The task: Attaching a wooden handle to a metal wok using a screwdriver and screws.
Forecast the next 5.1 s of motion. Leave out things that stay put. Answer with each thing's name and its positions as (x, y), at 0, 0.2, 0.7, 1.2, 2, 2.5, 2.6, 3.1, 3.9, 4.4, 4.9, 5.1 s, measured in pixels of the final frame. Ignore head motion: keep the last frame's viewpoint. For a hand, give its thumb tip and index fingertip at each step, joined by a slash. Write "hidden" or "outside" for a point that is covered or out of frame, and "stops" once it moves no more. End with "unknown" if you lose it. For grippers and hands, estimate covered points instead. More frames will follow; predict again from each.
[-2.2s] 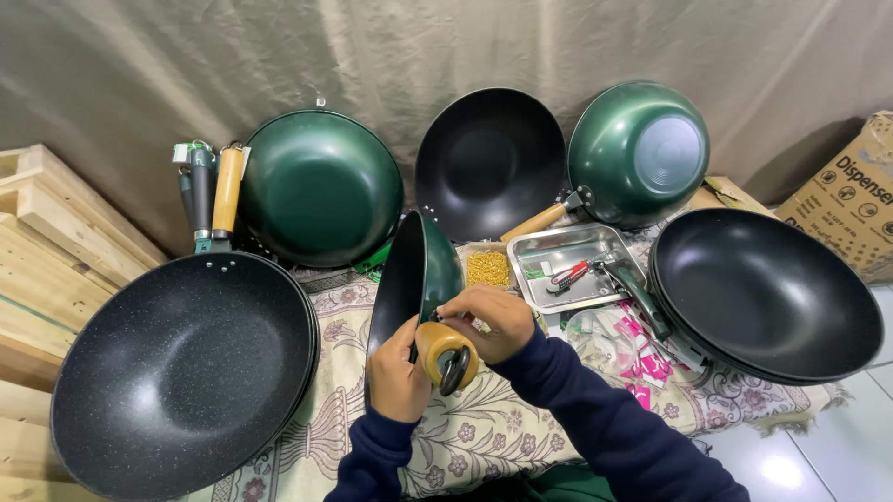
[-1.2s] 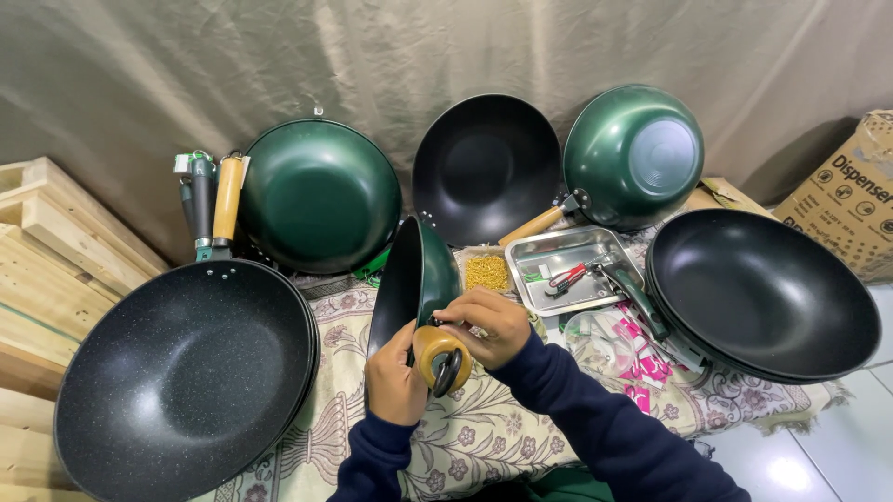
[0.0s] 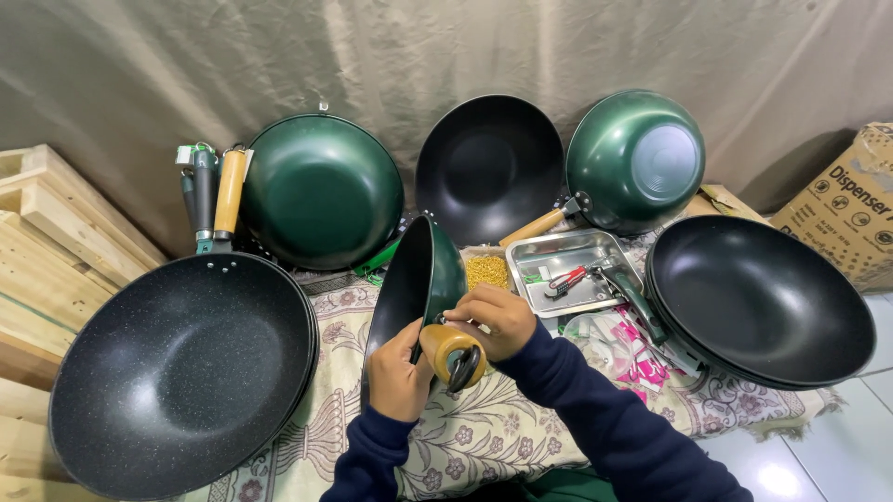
right hand: (447, 320)/(448, 314) (450, 323)/(455, 320) (453, 332)/(445, 312) (455, 326)/(461, 332) (445, 328)/(440, 316) (450, 320)/(445, 311) (452, 321)/(444, 312) (447, 326)/(445, 313) (450, 324)/(450, 320) (450, 323)/(455, 305) (449, 328)/(451, 317) (451, 325)/(452, 318)

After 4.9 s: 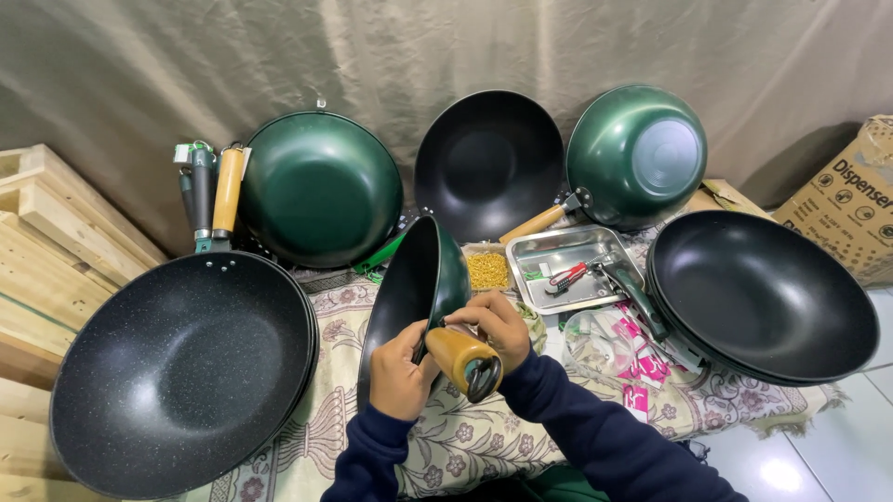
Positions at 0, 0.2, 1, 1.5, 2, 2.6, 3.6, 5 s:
left hand: (449, 348)/(447, 325) (450, 342)/(446, 326) (435, 340)/(431, 348) (430, 333)/(426, 344) (429, 331)/(427, 342) (433, 330)/(429, 341) (437, 325)/(424, 331) (394, 308)/(392, 332)
right hand: (447, 327)/(450, 316) (449, 324)/(450, 316) (459, 326)/(464, 296) (458, 316)/(461, 290) (460, 313)/(462, 305) (459, 317)/(462, 304) (462, 313)/(471, 276) (579, 367)/(579, 358)

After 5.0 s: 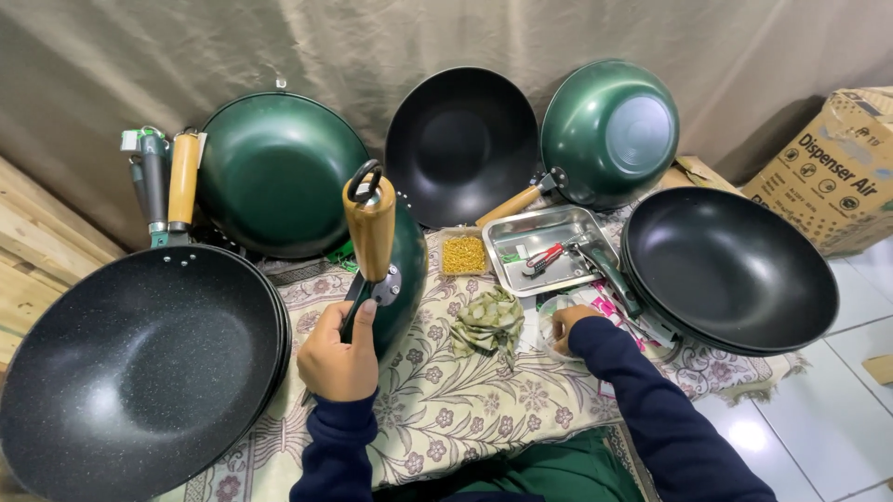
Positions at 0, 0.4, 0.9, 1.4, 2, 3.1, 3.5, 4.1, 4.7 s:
green wok with wooden handle: (382, 286) (381, 286) (383, 290) (380, 295) (365, 295) (357, 301) (356, 299) (357, 321) (358, 321)
left hand: (365, 296)/(365, 321) (362, 296)/(364, 325) (365, 299)/(366, 322) (373, 299)/(370, 322) (384, 310)/(378, 322) (391, 311)/(377, 317) (394, 314)/(377, 320) (405, 327)/(390, 331) (404, 327)/(388, 332)
right hand: (559, 346)/(558, 338) (572, 311)/(568, 308) (569, 328)/(565, 326) (567, 297)/(562, 293) (426, 207)/(439, 182) (408, 215)/(438, 175) (396, 217)/(413, 181) (396, 290)/(366, 298) (404, 308)/(380, 318)

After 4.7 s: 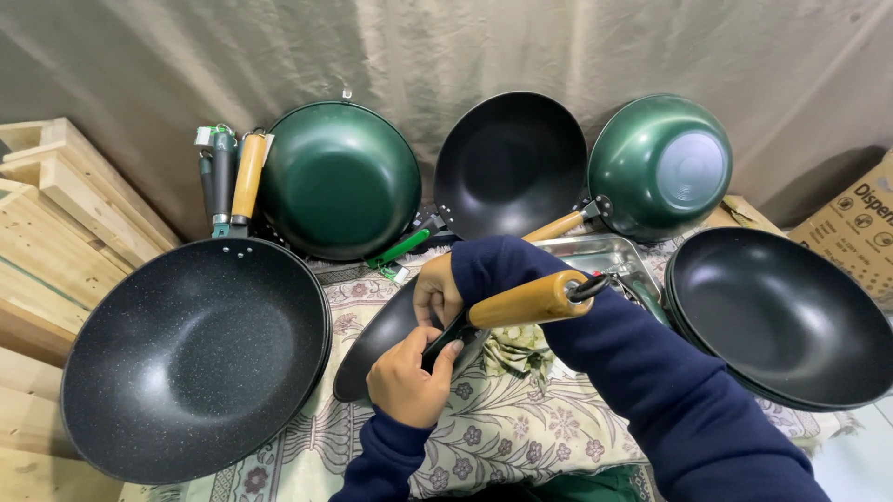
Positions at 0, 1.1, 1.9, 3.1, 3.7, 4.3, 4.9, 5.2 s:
green wok with wooden handle: (407, 332) (416, 316) (424, 309) stops
left hand: (455, 343)/(438, 347) (452, 339)/(439, 340) (449, 333)/(454, 334) (443, 328)/(445, 336) (452, 330)/(454, 343) (454, 334)/(460, 340) stops
right hand: (451, 324)/(426, 331) (464, 337)/(429, 318) (569, 293)/(569, 275) (586, 344)/(583, 343) (522, 323)/(523, 327) (469, 331)/(471, 333) stops

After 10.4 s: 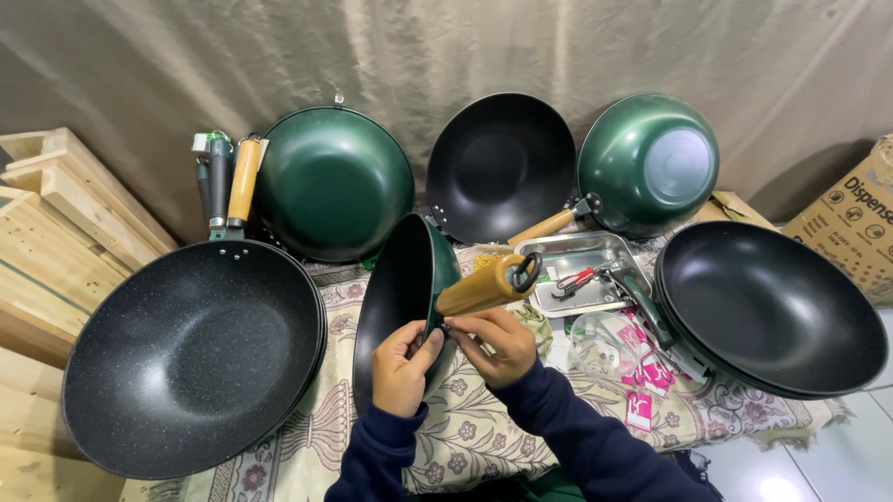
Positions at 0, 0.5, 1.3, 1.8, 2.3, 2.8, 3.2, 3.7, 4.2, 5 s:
left hand: (439, 329)/(442, 342) (439, 331)/(440, 349) (438, 332)/(432, 356) (436, 331)/(432, 353) (439, 333)/(437, 353) (445, 336)/(438, 360) (436, 332)/(432, 354) (436, 332)/(437, 349) (438, 334)/(431, 360) (444, 334)/(444, 333)
right hand: (456, 329)/(450, 320) (446, 334)/(452, 325) (447, 330)/(450, 323) (448, 344)/(458, 322) (451, 332)/(452, 325) (446, 337)/(464, 354) (446, 347)/(447, 324) (452, 342)/(452, 324) (450, 332)/(450, 326) (452, 330)/(459, 329)

